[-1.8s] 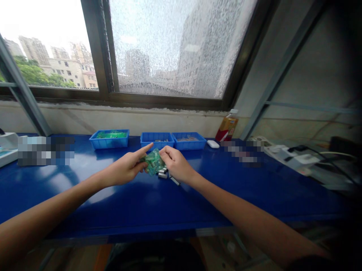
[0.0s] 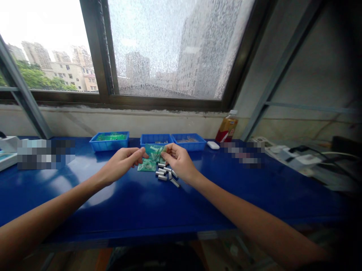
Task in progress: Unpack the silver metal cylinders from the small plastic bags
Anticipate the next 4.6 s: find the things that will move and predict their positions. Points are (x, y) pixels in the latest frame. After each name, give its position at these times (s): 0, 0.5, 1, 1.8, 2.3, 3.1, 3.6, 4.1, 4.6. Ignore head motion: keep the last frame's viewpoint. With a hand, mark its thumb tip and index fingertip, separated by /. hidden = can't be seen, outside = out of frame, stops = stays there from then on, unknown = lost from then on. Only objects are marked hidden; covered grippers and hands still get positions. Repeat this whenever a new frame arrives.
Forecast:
small green plastic bag: (154, 153) (137, 144) (89, 126) (95, 131) hidden hidden hidden hidden hidden
small green plastic bag: (147, 166) (147, 166) (147, 166) (147, 166) (147, 166) (147, 166) (147, 166) (144, 158) (149, 155)
left hand: (146, 149)/(148, 159) (135, 143)/(131, 144) (91, 126)/(81, 118) (102, 127)/(97, 123) (105, 126)/(100, 122) (104, 135)/(102, 134) (121, 138)/(120, 137) (142, 159)/(143, 149) (151, 157)/(152, 155)
right hand: (161, 153)/(163, 155) (154, 166)/(153, 164) (154, 168)/(153, 166) (154, 170)/(153, 166) (153, 170)/(153, 167) (153, 173)/(152, 168) (154, 171)/(153, 167) (153, 163)/(153, 159) (158, 158)/(160, 146)

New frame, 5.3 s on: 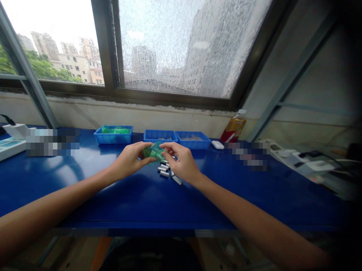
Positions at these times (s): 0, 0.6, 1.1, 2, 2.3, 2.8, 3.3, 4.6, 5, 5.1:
small green plastic bag: (154, 152) (159, 159) (158, 155) (153, 153) (155, 148) (158, 146) (155, 153) (114, 122) (106, 125) (113, 125)
left hand: (155, 160)/(155, 145) (153, 161)/(158, 151) (152, 150)/(154, 140) (149, 143)/(154, 158) (152, 149)/(147, 154) (146, 139)/(150, 156) (151, 146)/(150, 153) (110, 120)/(108, 123) (105, 119)/(101, 117) (112, 122)/(111, 119)
right hand: (163, 152)/(160, 149) (164, 153)/(162, 155) (164, 149)/(168, 143) (165, 154)/(163, 155) (165, 155)/(166, 142) (169, 150)/(165, 152) (168, 154)/(159, 150) (157, 166)/(154, 161) stops

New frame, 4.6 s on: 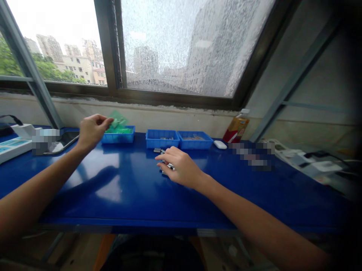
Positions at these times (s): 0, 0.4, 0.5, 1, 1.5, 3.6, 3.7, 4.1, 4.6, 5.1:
small green plastic bag: (117, 122) (109, 125) (116, 125) (116, 128) (119, 125) (121, 127) (122, 127) (121, 123) (116, 121) (114, 114)
left hand: (112, 120)/(110, 123) (107, 119)/(104, 117) (115, 122)/(114, 119) (117, 123)/(112, 118) (117, 123)/(122, 116) (117, 130)/(120, 130) (118, 133)/(121, 131) (122, 129)/(119, 125) (120, 130)/(119, 124) (114, 118)/(116, 107)

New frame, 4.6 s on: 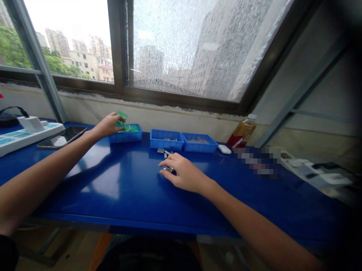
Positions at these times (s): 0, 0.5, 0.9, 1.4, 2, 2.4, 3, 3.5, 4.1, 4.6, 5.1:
small green plastic bag: (121, 119) (120, 112) (131, 129) hidden hidden hidden hidden hidden hidden hidden hidden
silver metal cylinder: hidden hidden hidden hidden hidden (171, 156) (164, 177) (165, 159) (163, 157) (180, 137) (194, 161)
left hand: (125, 128)/(124, 122) (121, 116)/(123, 104) (128, 128)/(130, 127) (126, 126)/(126, 127) (129, 128)/(128, 127) (167, 161)/(172, 148) (166, 184)/(167, 172) (165, 157)/(161, 156) (163, 158)/(164, 159) (168, 175)/(172, 169) (164, 170)/(162, 170)
right hand: (162, 171)/(160, 167) (163, 173)/(159, 168) (163, 173)/(159, 169) (165, 175)/(159, 167) (167, 177)/(169, 173) (172, 156)/(168, 158) (174, 157)/(168, 155) (166, 166)/(164, 156) (166, 158)/(168, 162) (182, 137)/(183, 141) (189, 148)/(189, 147)

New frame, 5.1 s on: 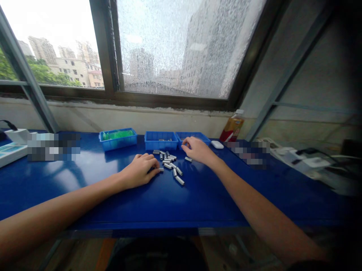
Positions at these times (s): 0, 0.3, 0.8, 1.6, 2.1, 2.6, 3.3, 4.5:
silver metal cylinder: (161, 169) (160, 168) (159, 166) (160, 148) (159, 151) (160, 152) (166, 142) hidden
left hand: (160, 170)/(158, 170) (158, 170)/(157, 169) (157, 166)/(157, 166) (158, 147)/(157, 152) (158, 153)/(159, 146) (156, 150)/(155, 160) (155, 156)/(153, 159) (156, 151)/(154, 159)
right hand: (183, 147)/(183, 146) (186, 161)/(186, 163) (171, 147)/(171, 142) (167, 152)/(166, 144) (163, 151)/(164, 154) (161, 154)/(161, 154) (165, 152)/(167, 147) (160, 157)/(159, 155)

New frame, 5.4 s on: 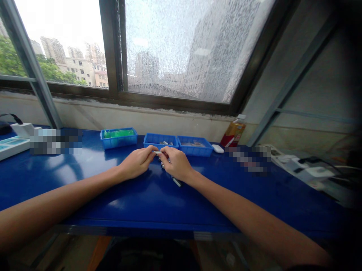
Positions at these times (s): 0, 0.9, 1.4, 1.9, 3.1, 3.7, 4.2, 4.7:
left hand: (155, 153)/(158, 155) (158, 157)/(156, 155) (155, 153)/(152, 159) (156, 153)/(153, 159) (154, 154)/(152, 160) (159, 163)/(158, 158) (159, 161)/(155, 162) (154, 153)/(152, 158)
right hand: (159, 155)/(160, 155) (161, 152)/(161, 156) (159, 157)/(159, 155) (157, 158)/(158, 152) (157, 162)/(155, 157) (162, 153)/(163, 159) (161, 155)/(163, 160) (158, 158)/(158, 153)

